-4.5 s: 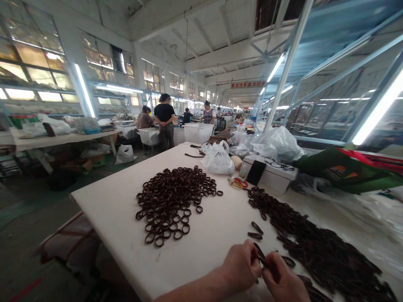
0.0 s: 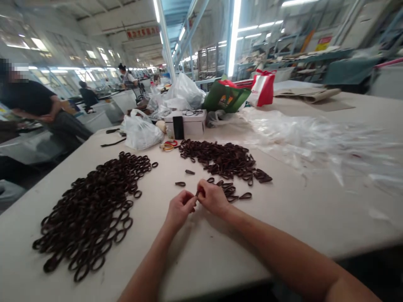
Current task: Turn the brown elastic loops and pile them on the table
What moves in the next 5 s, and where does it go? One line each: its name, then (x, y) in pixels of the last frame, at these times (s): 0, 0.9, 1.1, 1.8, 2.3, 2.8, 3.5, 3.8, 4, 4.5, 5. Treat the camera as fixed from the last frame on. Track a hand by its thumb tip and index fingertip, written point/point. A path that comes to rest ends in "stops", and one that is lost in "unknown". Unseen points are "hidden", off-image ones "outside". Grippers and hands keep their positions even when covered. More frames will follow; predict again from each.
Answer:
brown elastic loop: (196, 196) (179, 182) (177, 185) (185, 193) (190, 192) (191, 194) (190, 193) (191, 191) (192, 190) hidden hidden
left hand: (198, 196)/(195, 199) (166, 183)/(156, 174) (166, 183)/(159, 175) (184, 192)/(185, 194) (187, 194)/(187, 197) (188, 198)/(188, 196) (188, 196)/(187, 195) (187, 196)/(188, 191) (191, 198)/(191, 192) (135, 183)/(125, 183) (173, 186)/(168, 176)
right hand: (202, 193)/(199, 192) (183, 185)/(178, 184) (180, 185)/(177, 186) (190, 201)/(181, 187) (188, 197)/(187, 194) (193, 191)/(194, 194) (197, 192)/(196, 193) (198, 189)/(193, 189) (198, 189)/(196, 190) (205, 181)/(203, 174) (204, 181)/(203, 180)

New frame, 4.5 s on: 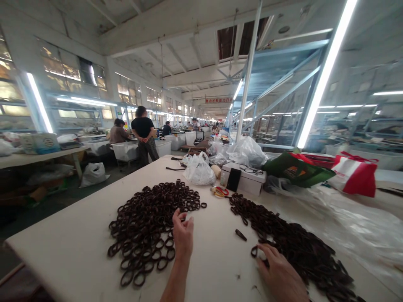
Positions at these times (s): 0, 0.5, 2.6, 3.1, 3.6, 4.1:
brown elastic loop: hidden hidden (249, 267) (240, 265) (243, 266) (245, 264)
left hand: (193, 218)/(183, 212) (225, 243)/(220, 227) (246, 276)/(247, 271) (233, 263)/(237, 261) (237, 267)/(239, 267) (243, 272)/(243, 267)
right hand: (259, 259)/(256, 248) (259, 259)/(255, 256) (247, 264)/(247, 265) (246, 272)/(247, 276) (248, 271)/(248, 275) (253, 267)/(251, 266)

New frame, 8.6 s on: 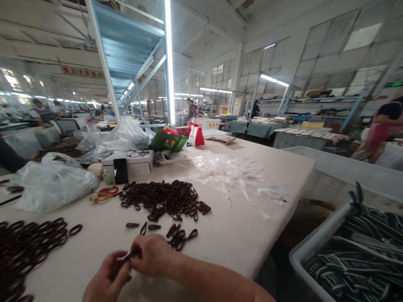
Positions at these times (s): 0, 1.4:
left hand: (133, 260)/(128, 256) (125, 253)/(129, 253)
right hand: (135, 258)/(134, 251) (132, 257)/(122, 248)

